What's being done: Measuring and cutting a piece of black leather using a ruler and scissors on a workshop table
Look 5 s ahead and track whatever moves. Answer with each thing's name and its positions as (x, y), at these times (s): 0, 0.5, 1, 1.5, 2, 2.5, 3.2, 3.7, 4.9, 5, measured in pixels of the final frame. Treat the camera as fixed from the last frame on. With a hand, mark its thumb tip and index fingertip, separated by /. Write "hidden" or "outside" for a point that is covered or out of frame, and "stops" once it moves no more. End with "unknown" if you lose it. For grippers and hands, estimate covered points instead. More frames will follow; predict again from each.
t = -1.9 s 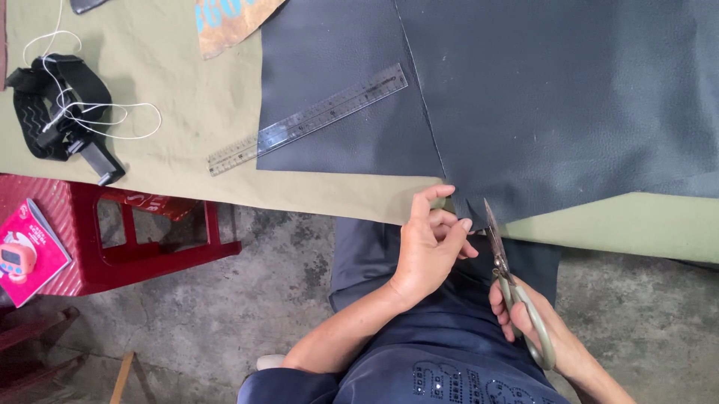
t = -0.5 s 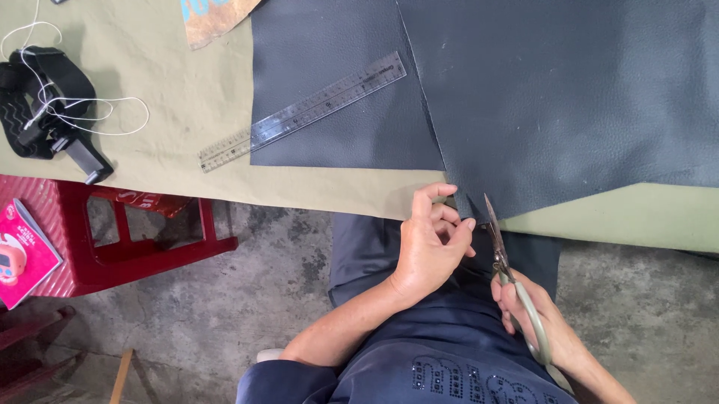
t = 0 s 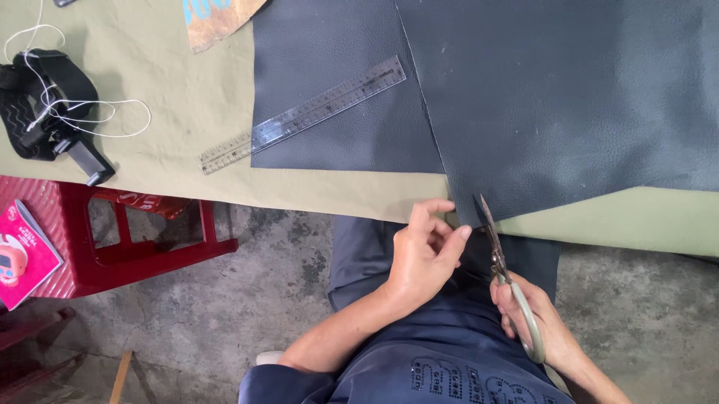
left hand: (467, 231)/(452, 209) (464, 224)/(446, 195) (464, 224)/(445, 198) (464, 226)/(445, 199) (463, 225)/(445, 200) stops
right hand: (502, 287)/(500, 306) (502, 285)/(502, 307) (504, 285)/(499, 305) (505, 282)/(500, 303) (505, 282)/(497, 301) (502, 279)/(496, 297) (504, 279)/(491, 294) (500, 274)/(499, 298) stops

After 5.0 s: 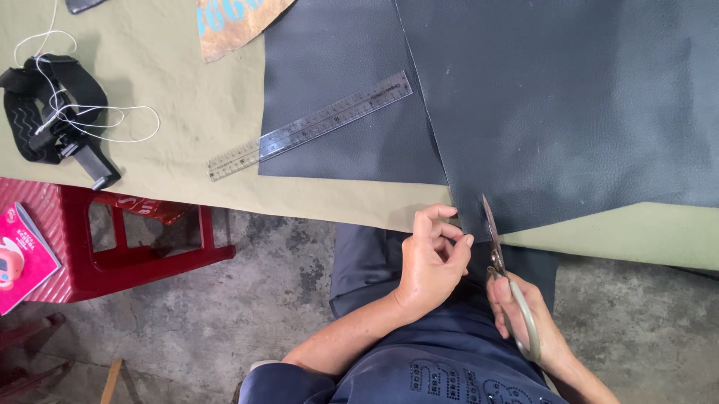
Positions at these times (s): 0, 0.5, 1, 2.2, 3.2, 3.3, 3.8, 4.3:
left hand: (468, 239)/(453, 215) (469, 240)/(454, 217) (470, 241)/(455, 218) (468, 241)/(455, 220) (467, 241)/(456, 221) (469, 240)/(456, 218) (475, 229)/(458, 202) (474, 230)/(457, 208)
right hand: (500, 281)/(498, 304) (502, 279)/(490, 296) (502, 281)/(490, 296) (497, 280)/(495, 304) (487, 290)/(475, 293) (493, 294)/(477, 291) (515, 299)/(487, 299) (501, 280)/(494, 298)

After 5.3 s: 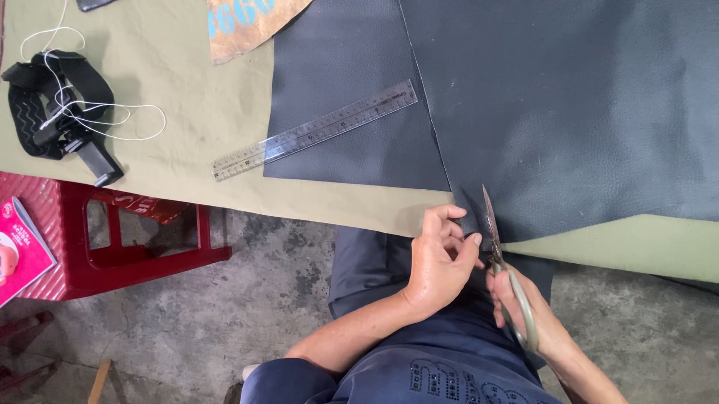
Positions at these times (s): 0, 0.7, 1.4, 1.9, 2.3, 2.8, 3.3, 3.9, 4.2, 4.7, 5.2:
large metal scissors: (498, 263) (499, 261) (500, 259) (502, 258) (499, 253) (499, 254) (499, 250) (498, 246) (510, 265) (664, 215) (630, 122)
large black leather sheet: (574, 113) (578, 108) (582, 99) (582, 99) (580, 99) (578, 99) (576, 98) (579, 96) (579, 94) (615, 62) (615, 62)
left hand: (476, 237)/(461, 217) (477, 238)/(461, 215) (475, 230)/(461, 204) (475, 229)/(461, 206) (475, 230)/(461, 206) (475, 229)/(460, 206) (475, 230)/(461, 207) (475, 229)/(460, 207) (475, 229)/(460, 207) (414, 129)/(409, 112) outside
right hand: (500, 273)/(491, 294) (497, 273)/(493, 298) (497, 267)/(497, 294) (497, 262)/(502, 297) (497, 260)/(498, 290) (495, 260)/(498, 292) (496, 257)/(498, 287) (494, 251)/(496, 286) (526, 280)/(491, 304) (629, 232)/(622, 234) (600, 153)/(649, 154)

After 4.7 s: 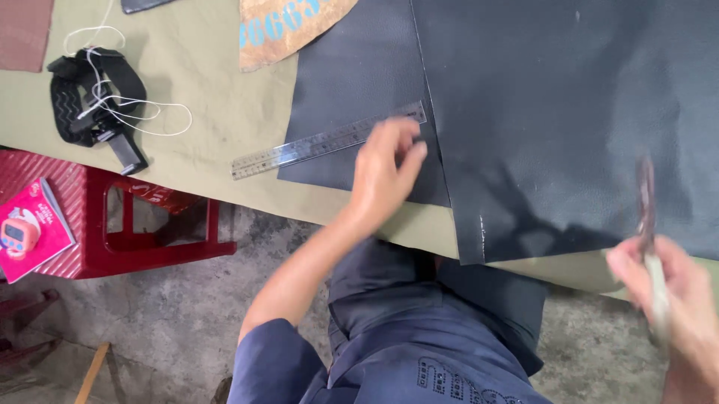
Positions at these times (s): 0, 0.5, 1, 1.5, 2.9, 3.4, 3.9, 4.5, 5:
large metal scissors: (649, 249) (622, 160) (606, 90) (585, 101) hidden hidden (692, 192) (515, 263) (500, 249)
large black leather sheet: (577, 135) (577, 135) (577, 135) (577, 135) (587, 82) (587, 71) (578, 81) stops
left hand: (420, 150)/(417, 134) outside (591, 53)/(587, 57) (573, 77)/(576, 89) outside outside (456, 170)/(451, 135) (457, 187)/(461, 149) (460, 199)/(455, 144)
right hand: (615, 262)/(609, 264) (593, 186)/(638, 192) (569, 131)/(610, 115) (625, 155)/(579, 142) unknown

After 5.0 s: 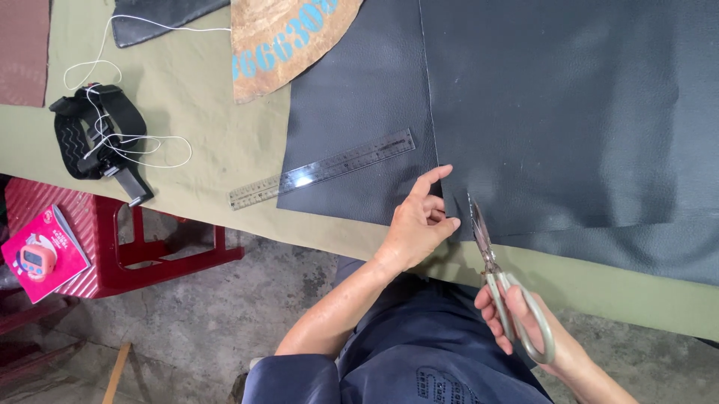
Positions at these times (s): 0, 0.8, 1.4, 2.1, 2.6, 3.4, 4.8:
large metal scissors: (494, 270) (483, 261) (482, 260) (483, 251) (483, 246) (483, 240) (483, 235)
left hand: (455, 223)/(450, 168) (456, 224)/(445, 166) (456, 224)/(446, 166) (460, 227)/(449, 165) (460, 225)/(449, 165) (462, 205)/(447, 151) (463, 195)/(440, 158)
right hand: (513, 287)/(478, 307) (479, 270)/(470, 297) (480, 267)/(477, 300) (481, 259)/(480, 291) (485, 251)/(476, 286) (479, 242)/(481, 281) (484, 252)/(478, 277)

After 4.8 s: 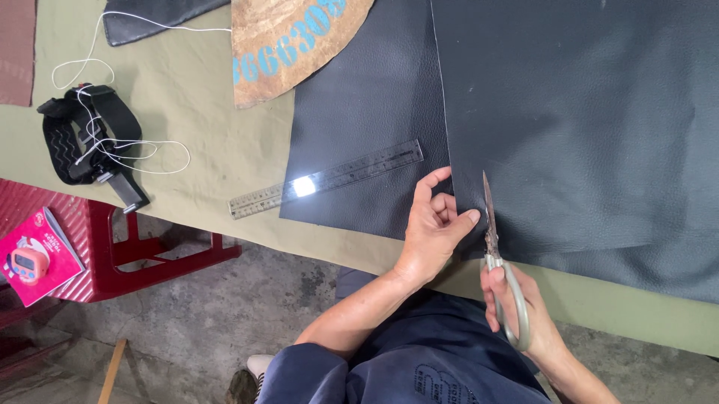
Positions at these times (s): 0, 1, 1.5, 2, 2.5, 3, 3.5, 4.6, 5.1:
large metal scissors: (493, 251) (495, 248) (495, 246) (497, 240) (495, 239) (495, 231) (496, 230) (500, 221) (501, 216)
large black leather sheet: (580, 131) (583, 128) (582, 126) (582, 123) (582, 125) (581, 123) (581, 123) (581, 117) (581, 115)
left hand: (475, 212)/(451, 172) (478, 214)/(459, 176) (475, 195)/(457, 159) (476, 198)/(455, 159) (475, 198)/(455, 161) (475, 198)/(457, 160) (474, 191)/(459, 157) (472, 176)/(450, 140) (473, 162)/(451, 124)
right hand: (495, 270)/(487, 293) (499, 261)/(490, 291) (498, 254)/(489, 286) (506, 251)/(481, 276) (494, 245)/(492, 283) (508, 240)/(485, 272) (497, 232)/(490, 274) (493, 225)/(494, 267) (507, 227)/(483, 251)

